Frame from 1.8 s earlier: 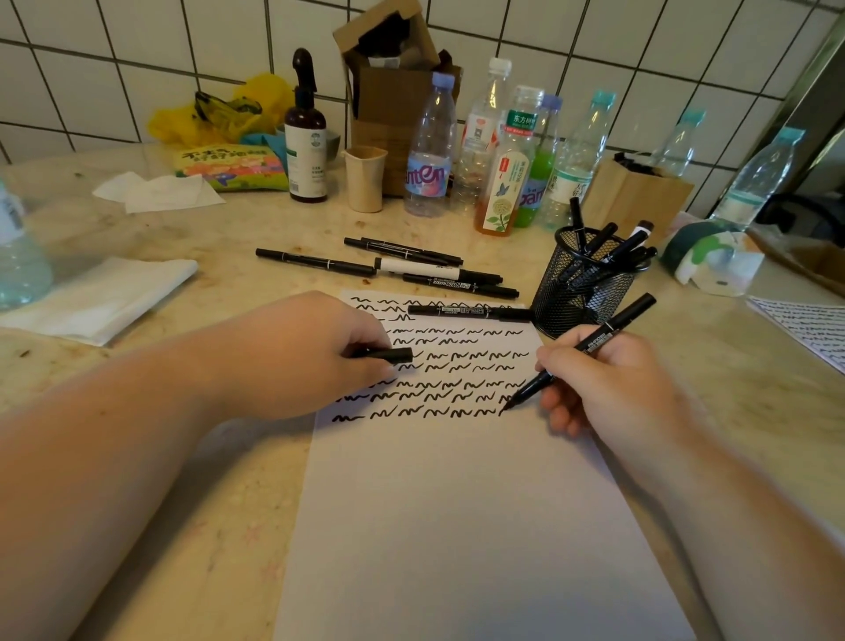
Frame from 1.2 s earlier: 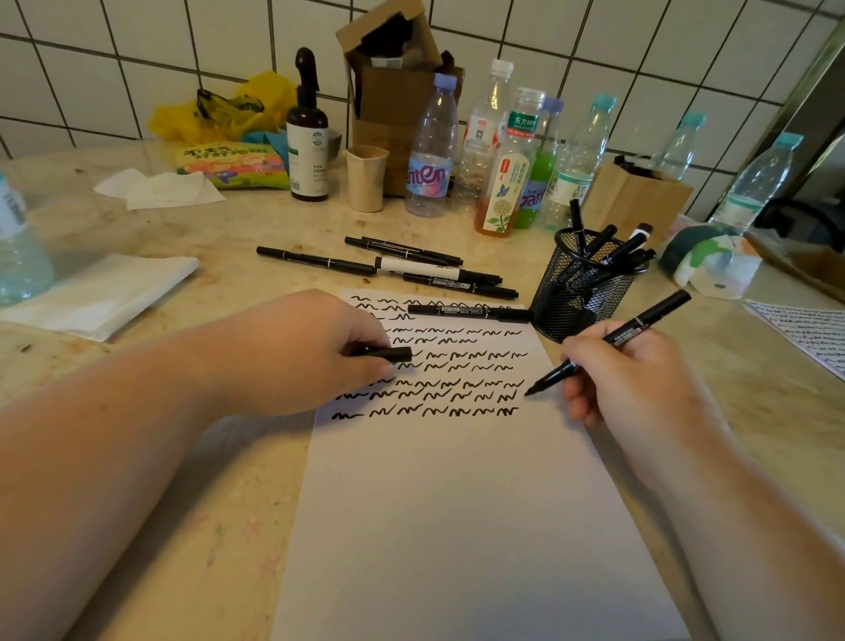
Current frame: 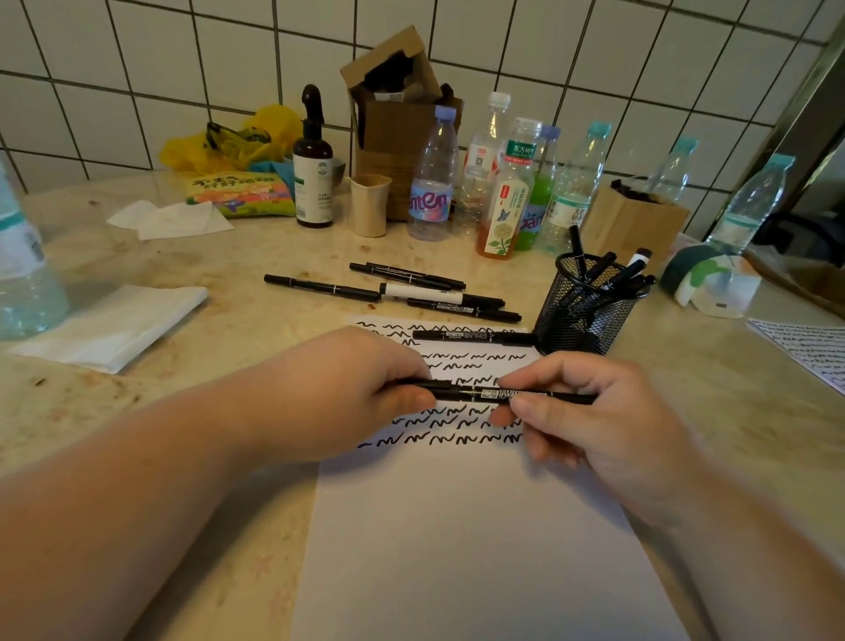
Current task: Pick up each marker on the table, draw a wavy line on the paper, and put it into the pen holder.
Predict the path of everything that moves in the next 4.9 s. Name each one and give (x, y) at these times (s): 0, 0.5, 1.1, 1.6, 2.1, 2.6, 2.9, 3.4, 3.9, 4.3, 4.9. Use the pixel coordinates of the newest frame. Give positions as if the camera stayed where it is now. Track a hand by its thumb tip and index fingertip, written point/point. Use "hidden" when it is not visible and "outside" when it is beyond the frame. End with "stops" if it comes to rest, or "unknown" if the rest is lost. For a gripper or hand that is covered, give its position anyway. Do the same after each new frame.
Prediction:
black marker: (495, 394) (494, 392) (676, 244) hidden hidden hidden hidden hidden hidden hidden hidden
black marker: (474, 337) (474, 337) (474, 337) (474, 337) (469, 342) (495, 350) (494, 356) (579, 339) (624, 375) (612, 384) (611, 385)
left hand: (436, 395)/(425, 403) (433, 384)/(428, 395) (417, 368)/(406, 385) (386, 359)/(405, 379) (375, 359)/(407, 371) (429, 366)/(433, 365) (442, 384)/(441, 373) (412, 389)/(416, 415) (412, 383)/(405, 390) (412, 394)/(396, 406) (413, 393)/(400, 404)
right hand: (510, 403)/(498, 393) (512, 396)/(492, 384) (692, 224)/(662, 246) (575, 240)/(572, 235) (497, 340)/(479, 326) (473, 344)/(480, 346) (469, 343)/(459, 351) (539, 342)/(532, 354) (586, 364)/(571, 390) (575, 380)/(566, 402) (577, 382)/(567, 408)

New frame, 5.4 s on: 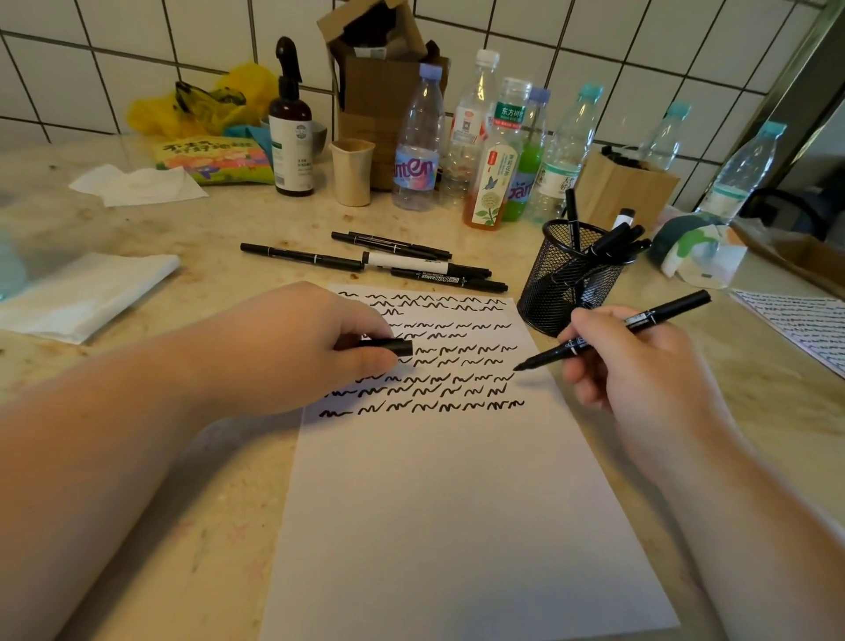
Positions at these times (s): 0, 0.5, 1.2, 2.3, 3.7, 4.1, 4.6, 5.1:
black marker: (613, 332) (547, 341) (486, 362) (632, 204) hidden hidden hidden hidden
white marker with black cap: (425, 266) (425, 266) (425, 266) (425, 266) (427, 248) (489, 292) (482, 300) (478, 326)
left hand: (401, 353)/(404, 352) (413, 357)/(424, 352) (427, 367)/(416, 368) (404, 332)/(408, 308) (392, 333)/(401, 333) (416, 331)/(416, 322) (412, 319)/(411, 342) (397, 358)/(353, 396)
right hand: (575, 310)/(559, 343) (565, 327)/(514, 333) (506, 367)/(487, 350) (668, 222)/(649, 214) (435, 262)/(441, 257) (446, 302)/(422, 301) (442, 277)/(414, 300) (434, 326)/(407, 338)

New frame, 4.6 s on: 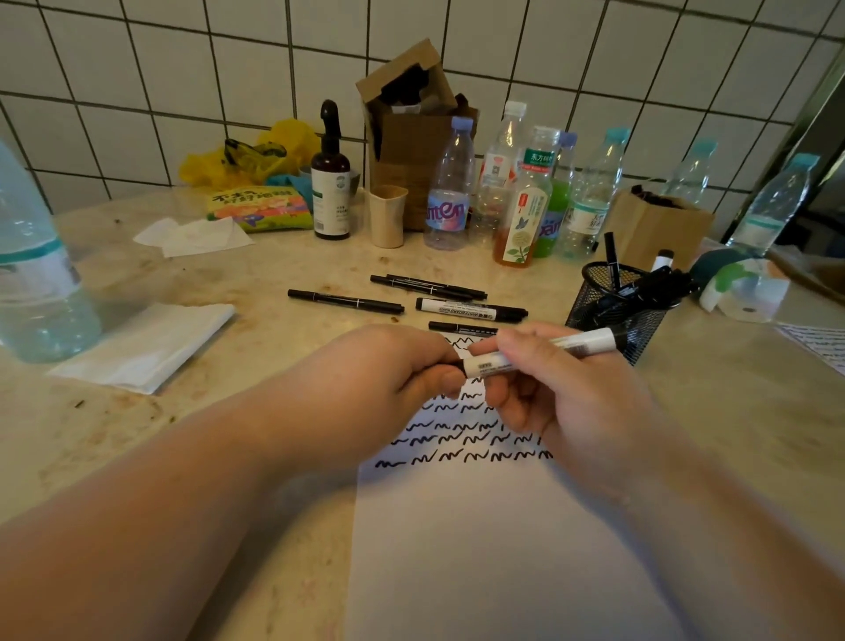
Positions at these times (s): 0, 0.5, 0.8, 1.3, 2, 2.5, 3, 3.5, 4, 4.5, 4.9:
white marker with black cap: (535, 353) (538, 383) (611, 316) (478, 445) (477, 445) (544, 391) (504, 388) (510, 386) (590, 317) (659, 270) (647, 277)
left hand: (465, 371)/(465, 393) (457, 414)/(417, 454) (414, 352)/(398, 383) (423, 389)/(405, 396) (429, 391)/(410, 404) (422, 398)/(432, 391) (425, 393)/(445, 382) (433, 386)/(444, 394) (423, 384)/(426, 369) (421, 379)/(413, 385) (423, 377)/(414, 381)
right hand: (498, 333)/(469, 354) (497, 385)/(469, 396) (562, 301)/(544, 333) (413, 437)/(415, 460) (423, 438)/(429, 470) (499, 371)/(490, 391) (488, 375)/(479, 383) (494, 380)/(485, 389) (589, 297)/(570, 295) (660, 243)/(661, 242) (540, 283)/(531, 279)

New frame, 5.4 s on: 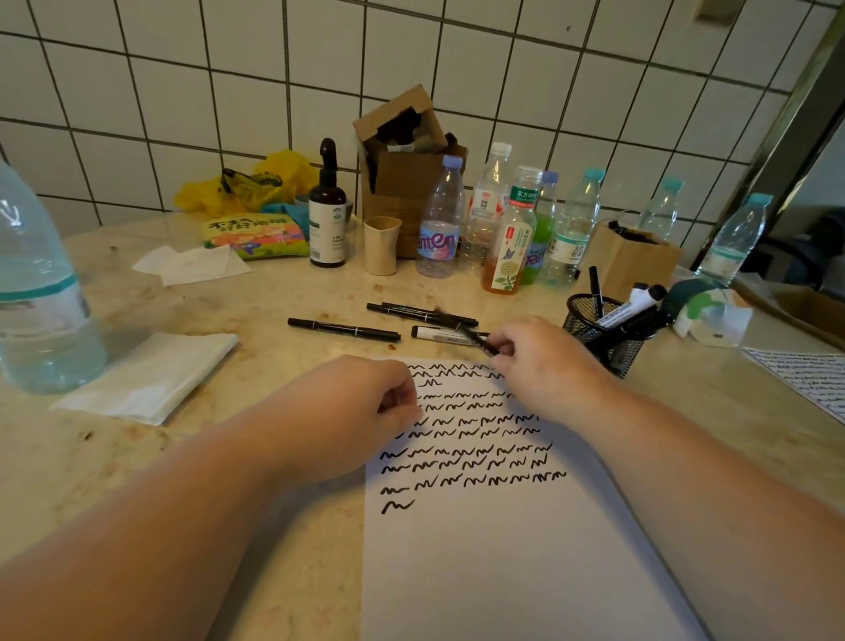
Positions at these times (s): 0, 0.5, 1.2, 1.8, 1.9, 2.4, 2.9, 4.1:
black marker: (475, 338) (514, 387) (518, 437) (502, 461) (507, 453) (545, 414) (534, 400) (500, 395)
left hand: (425, 405)/(420, 406) (454, 417)/(451, 402) (427, 396)/(419, 409) (428, 418)/(415, 428) (428, 417)/(416, 427) (432, 420)/(429, 420) (439, 416)/(448, 408) (437, 393)/(456, 388)
right hand: (490, 354)/(483, 346) (486, 383)/(473, 388) (481, 434)/(472, 461) (457, 455)/(458, 483) (460, 449)/(460, 479) (501, 400)/(495, 428) (509, 383)/(492, 397) (508, 380)/(472, 380)

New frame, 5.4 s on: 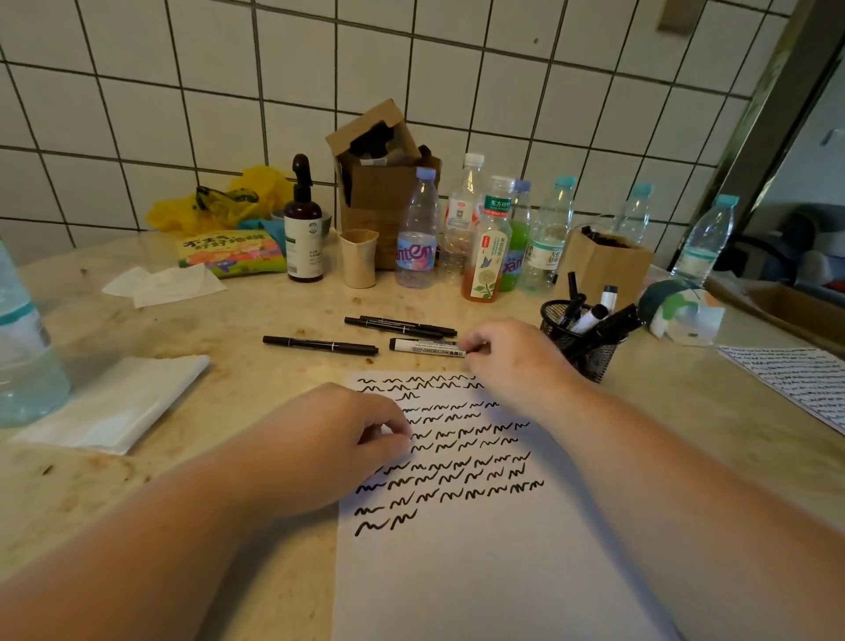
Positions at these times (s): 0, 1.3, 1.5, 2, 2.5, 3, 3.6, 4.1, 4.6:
black marker: hidden (480, 348) (511, 397) (503, 414) (529, 446) (511, 462) (513, 460) (539, 407) (483, 417)
left hand: (415, 433)/(419, 438) (420, 432)/(419, 434) (440, 429)/(440, 415) (450, 448)/(449, 439) (416, 428)/(399, 456) (414, 438)/(390, 458) (413, 438)/(391, 458) (419, 447)/(420, 432) (424, 434)/(432, 422)
right hand: (468, 352)/(454, 344) (461, 348)/(467, 360) (480, 409)/(478, 408) (483, 388)/(472, 420) (498, 441)/(494, 464) (459, 464)/(470, 487) (470, 453)/(490, 488) (500, 391)/(502, 413) (492, 420)/(477, 416)

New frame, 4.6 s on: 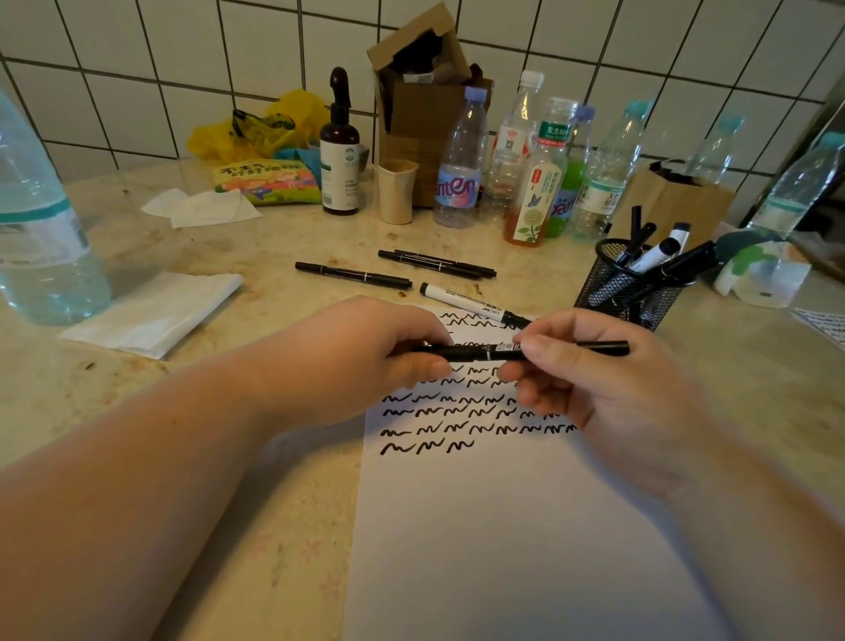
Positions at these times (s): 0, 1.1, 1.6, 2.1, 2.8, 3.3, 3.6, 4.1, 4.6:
black marker: (520, 350) (694, 258) (640, 235) hidden hidden hidden hidden hidden hidden
white marker with black cap: (475, 307) (475, 307) (475, 307) (470, 303) (547, 326) (544, 336) (557, 351) (570, 378) (548, 391)
left hand: (455, 362)/(464, 353) (444, 351)/(454, 348) (450, 361)/(454, 357) (448, 360)/(457, 357) (459, 362)/(458, 369) (476, 358)/(482, 363) (467, 375)/(451, 402) (441, 362)/(427, 376) (446, 368)/(427, 385)
right hand: (533, 349)/(515, 346) (691, 233)/(678, 231) (720, 173)/(729, 157) (488, 301)/(480, 292) (521, 351)/(522, 351) (526, 322)/(495, 338) (541, 347)/(525, 359) (517, 359)/(532, 398) (501, 375)/(517, 406)

